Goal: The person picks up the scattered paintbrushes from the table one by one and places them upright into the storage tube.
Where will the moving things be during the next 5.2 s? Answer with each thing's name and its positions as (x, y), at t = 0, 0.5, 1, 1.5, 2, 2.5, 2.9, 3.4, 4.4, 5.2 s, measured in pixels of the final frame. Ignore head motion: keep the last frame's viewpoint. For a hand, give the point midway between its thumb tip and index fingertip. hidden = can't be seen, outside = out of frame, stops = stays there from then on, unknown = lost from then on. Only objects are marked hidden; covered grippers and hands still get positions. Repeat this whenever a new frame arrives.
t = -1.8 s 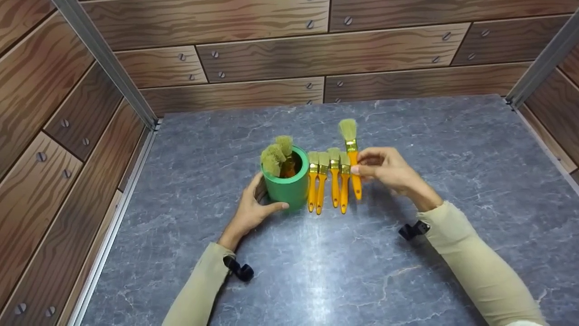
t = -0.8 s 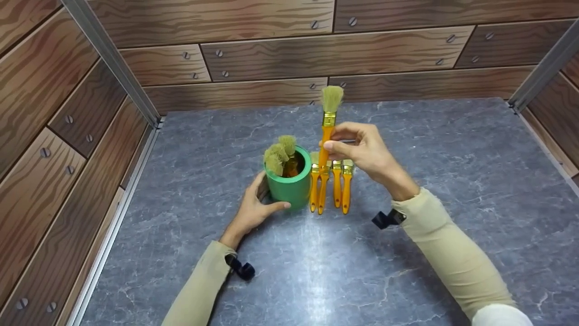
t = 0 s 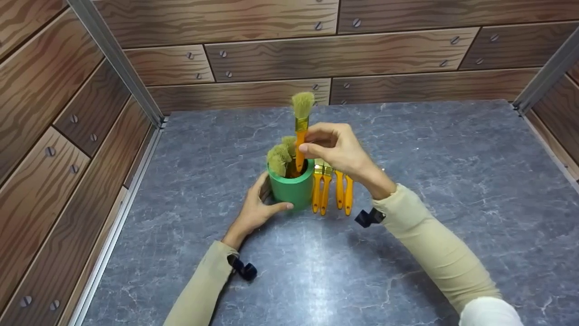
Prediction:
orange-handled paintbrush: (349, 185) (349, 185) (349, 185) (349, 185) (349, 185) (349, 184) (354, 184) (356, 182) (354, 153) (337, 134)
right hand: (307, 150) (306, 150) (320, 154) (337, 165) (347, 181) (355, 191) (361, 191) (362, 189) (361, 165) (342, 148)

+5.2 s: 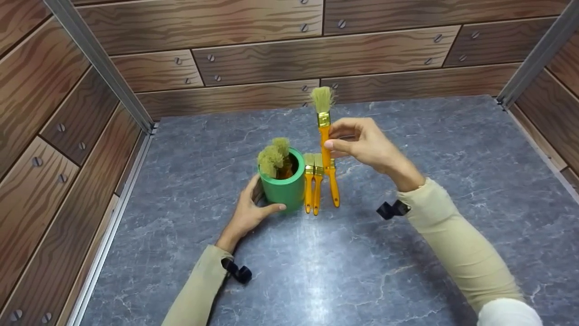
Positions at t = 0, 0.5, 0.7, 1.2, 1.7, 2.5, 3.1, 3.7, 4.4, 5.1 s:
orange-handled paintbrush: (325, 133) (310, 127) (304, 127) (293, 132) hidden hidden hidden hidden hidden hidden
orange-handled paintbrush: (333, 178) (333, 178) (333, 178) (333, 178) (333, 178) (333, 178) (333, 178) (333, 177) (335, 174) (335, 157)
right hand: (331, 147) (317, 142) (311, 141) (302, 144) (303, 144) (323, 155) (336, 176) (342, 187) (344, 186) (343, 172)

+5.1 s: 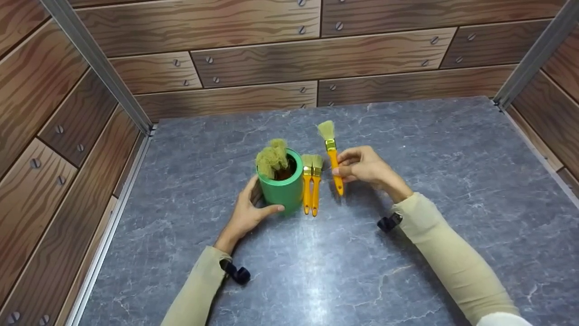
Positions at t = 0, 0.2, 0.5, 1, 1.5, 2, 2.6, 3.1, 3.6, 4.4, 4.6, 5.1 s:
orange-handled paintbrush: (333, 158) (332, 153) (329, 146) (320, 137) (307, 135) (292, 139) hidden hidden hidden hidden hidden hidden
right hand: (341, 173) (340, 170) (335, 163) (328, 155) (315, 153) (302, 155) (292, 161) (299, 161) (311, 163) (322, 181) (324, 187) (327, 191)

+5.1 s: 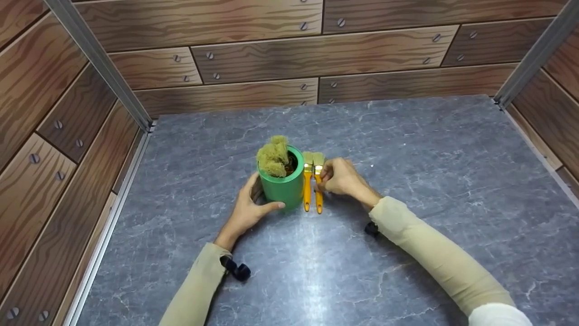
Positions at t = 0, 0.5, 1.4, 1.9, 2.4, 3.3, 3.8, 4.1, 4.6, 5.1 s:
orange-handled paintbrush: (318, 182) (325, 182) (327, 167) (325, 149) (318, 135) (294, 136) hidden hidden hidden hidden
right hand: (328, 188) (334, 188) (334, 177) (332, 162) (325, 148) (302, 147) (299, 151) (303, 154) (311, 158) (313, 166)

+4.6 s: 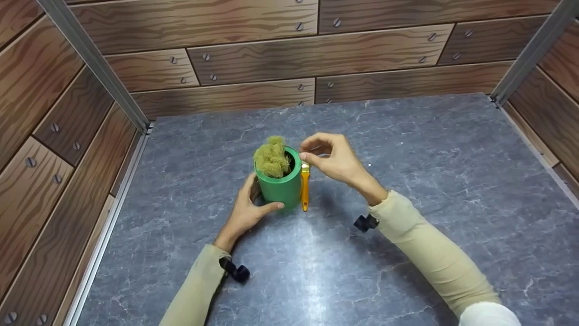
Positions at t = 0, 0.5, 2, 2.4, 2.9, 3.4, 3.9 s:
orange-handled paintbrush: (306, 181) (306, 181) (312, 180) (312, 179) (312, 177) (320, 149) (322, 125)
right hand: (308, 158) (310, 166) (322, 186) (322, 188) (322, 185) (328, 161) (328, 139)

